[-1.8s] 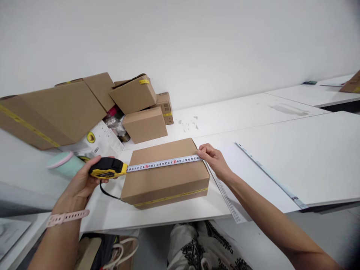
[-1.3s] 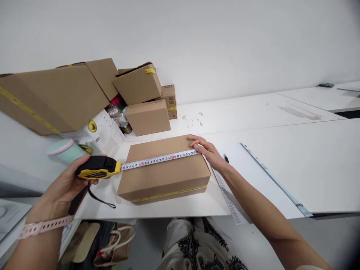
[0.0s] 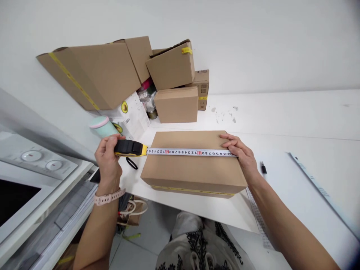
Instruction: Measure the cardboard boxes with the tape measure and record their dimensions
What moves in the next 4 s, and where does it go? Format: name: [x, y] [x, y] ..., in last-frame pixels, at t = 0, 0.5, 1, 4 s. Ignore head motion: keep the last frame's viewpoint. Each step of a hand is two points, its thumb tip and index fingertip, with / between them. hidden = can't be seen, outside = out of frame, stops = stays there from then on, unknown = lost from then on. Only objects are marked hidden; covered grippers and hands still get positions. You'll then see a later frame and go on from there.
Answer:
right hand: [228, 146]/[224, 149] [228, 146]/[224, 149] [229, 146]/[224, 149] [210, 129]/[215, 132]

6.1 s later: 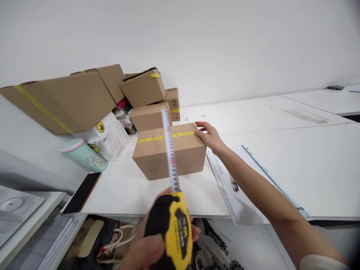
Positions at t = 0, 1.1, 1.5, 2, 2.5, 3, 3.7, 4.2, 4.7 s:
yellow and black tape measure: [170, 229] [207, 214] [208, 214] [210, 220] [161, 133] [160, 139] stops
black and clear pen: [233, 182] [233, 182] [233, 182] [233, 182] [233, 182] [243, 160] [244, 163] [243, 160] [244, 164]
left hand: [160, 229]/[176, 196] [208, 194]/[214, 195] [207, 195]/[212, 194] [236, 257]/[186, 169] [169, 141]/[162, 118] [224, 200]/[234, 183] [229, 220]/[232, 187] [231, 220]/[230, 187] [232, 220]/[230, 187]
right hand: [195, 130]/[194, 124] [181, 123]/[182, 124] [182, 122]/[183, 123] [211, 157]/[204, 156] [226, 160]/[231, 162] [234, 154]/[227, 154] [225, 160]/[226, 167] [225, 163]/[231, 169] [225, 166]/[230, 171]

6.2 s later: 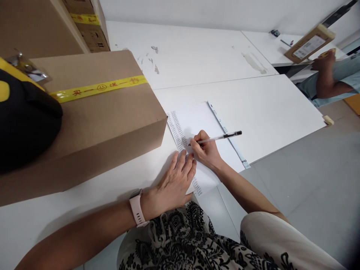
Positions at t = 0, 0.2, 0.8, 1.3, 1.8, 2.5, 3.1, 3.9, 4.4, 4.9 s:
black and clear pen: [215, 139] [215, 138] [216, 138] [216, 138] [217, 136] [217, 137] [216, 137] [217, 136] [208, 140] [198, 140]
right hand: [190, 140]/[197, 145] [190, 140]/[197, 145] [190, 140]/[197, 145] [190, 140]/[197, 145] [191, 140]/[198, 144] [192, 140]/[198, 144] [192, 140]/[199, 144] [192, 139]/[199, 143] [197, 132]/[193, 130] [203, 131]/[193, 119]

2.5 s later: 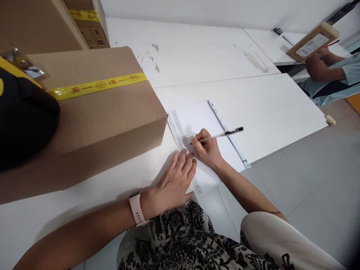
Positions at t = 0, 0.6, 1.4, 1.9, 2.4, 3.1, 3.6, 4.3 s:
cardboard box with yellow tape stripe: [91, 119] [91, 119] [91, 119] [91, 119] [91, 119] [91, 119] [91, 119] [123, 186]
yellow and black tape measure: [25, 113] [25, 113] [25, 113] [25, 113] [25, 113] outside hidden hidden
black and clear pen: [217, 136] [217, 136] [218, 135] [209, 139] [199, 140] [199, 140] [199, 140] hidden
right hand: [192, 139]/[199, 143] [192, 139]/[199, 143] [193, 138]/[200, 142] [198, 131]/[193, 129] [203, 130]/[193, 118] [204, 128]/[199, 119] [169, 154]/[157, 123] [196, 161]/[176, 143]

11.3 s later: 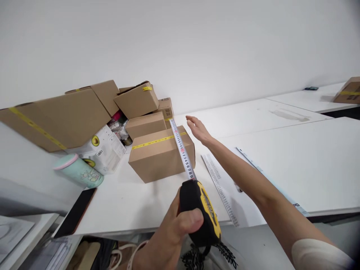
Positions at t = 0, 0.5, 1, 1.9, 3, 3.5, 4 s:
yellow and black tape measure: [200, 212] [208, 212] [212, 216] [211, 220] [208, 231] [211, 217] [182, 189]
left hand: [200, 209]/[207, 193] [212, 204]/[217, 194] [218, 213]/[221, 191] [214, 220]/[220, 205] [217, 241]/[220, 218] [224, 241]/[204, 189] [182, 197]/[182, 176]
right hand: [187, 121]/[184, 118] [174, 126]/[172, 128] [173, 127]/[174, 127] [174, 127]/[173, 128] [175, 121]/[175, 121] [213, 153]/[205, 147] [231, 171]/[229, 166]

